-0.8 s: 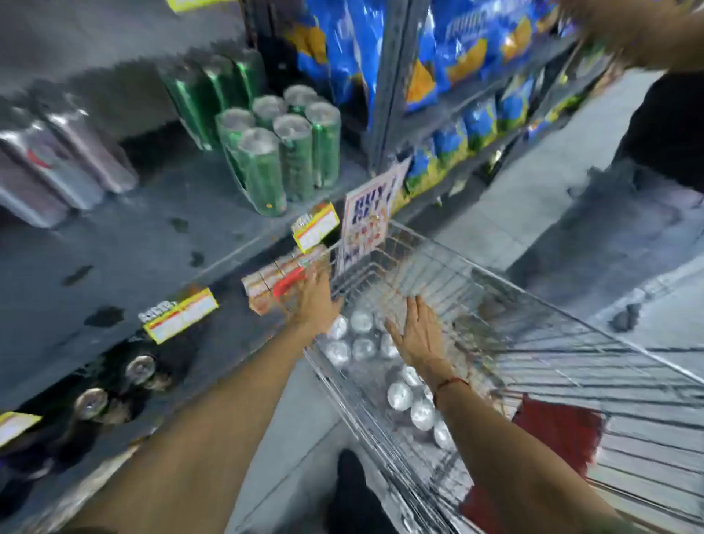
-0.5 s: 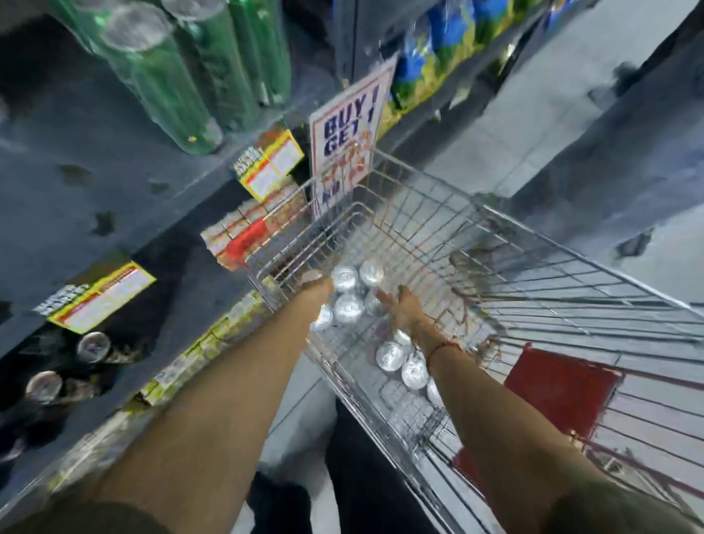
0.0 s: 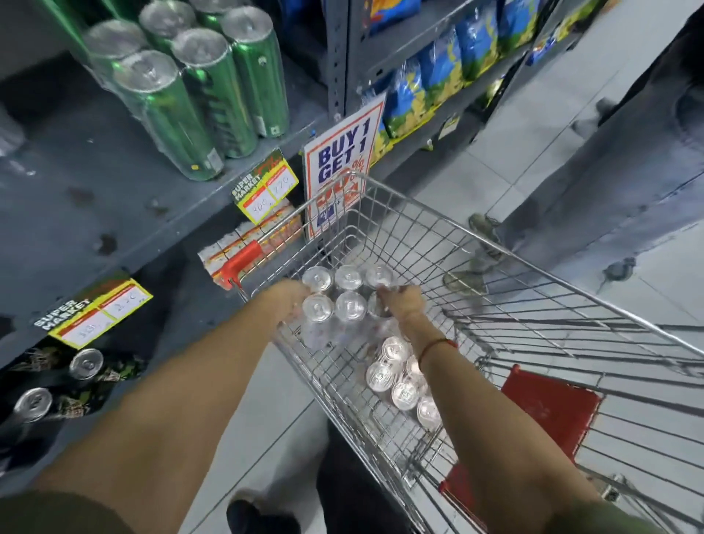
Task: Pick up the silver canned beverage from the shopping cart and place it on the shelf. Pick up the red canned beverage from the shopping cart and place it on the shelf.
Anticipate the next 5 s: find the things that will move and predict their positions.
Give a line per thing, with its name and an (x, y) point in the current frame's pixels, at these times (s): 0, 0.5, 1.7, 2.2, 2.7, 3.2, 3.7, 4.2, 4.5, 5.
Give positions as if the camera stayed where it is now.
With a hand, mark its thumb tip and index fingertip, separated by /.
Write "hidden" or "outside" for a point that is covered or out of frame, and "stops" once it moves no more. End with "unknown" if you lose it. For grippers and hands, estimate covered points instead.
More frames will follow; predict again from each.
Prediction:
silver Diet Coke six-pack: (348, 305) (295, 273) outside outside stops
red Coca-Cola six-pack: (404, 385) (404, 385) (404, 385) (411, 384) (409, 381) (395, 312) outside outside outside outside
left hand: (314, 293)/(310, 303) (235, 219)/(216, 224) (10, 205)/outside (382, 348)/(376, 337) (384, 365)/(375, 347) (366, 291)/(345, 289) outside outside outside outside
right hand: (376, 288)/(383, 297) (353, 185)/(377, 195) (177, 193)/(205, 187) (428, 389)/(441, 394) (431, 401)/(432, 408) (432, 311)/(456, 320) outside/(74, 272) outside outside outside

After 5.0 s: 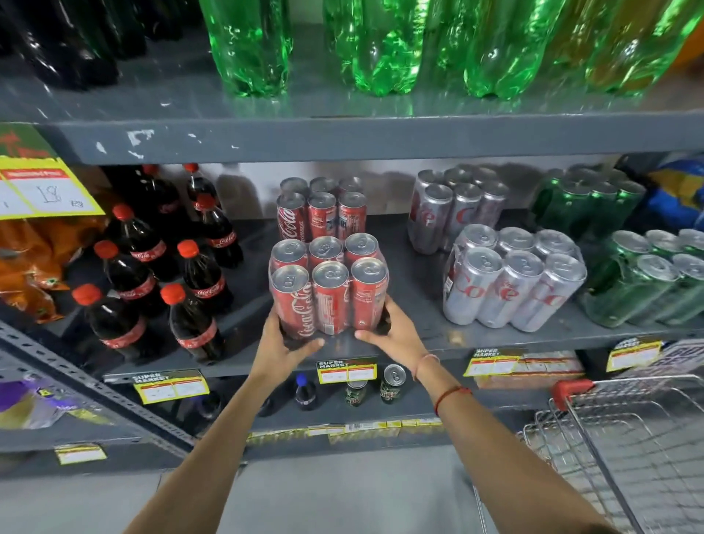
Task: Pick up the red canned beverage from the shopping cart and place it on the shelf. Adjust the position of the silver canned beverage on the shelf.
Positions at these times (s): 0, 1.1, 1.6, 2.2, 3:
left hand: (324, 339)/(298, 302) (306, 351)/(286, 328) (394, 354)/(368, 339) (474, 330)/(447, 289) (476, 341)/(445, 301)
right hand: (354, 334)/(369, 298) (359, 350)/(375, 311) (468, 334)/(485, 320) (515, 328)/(543, 295) (520, 337)/(540, 303)

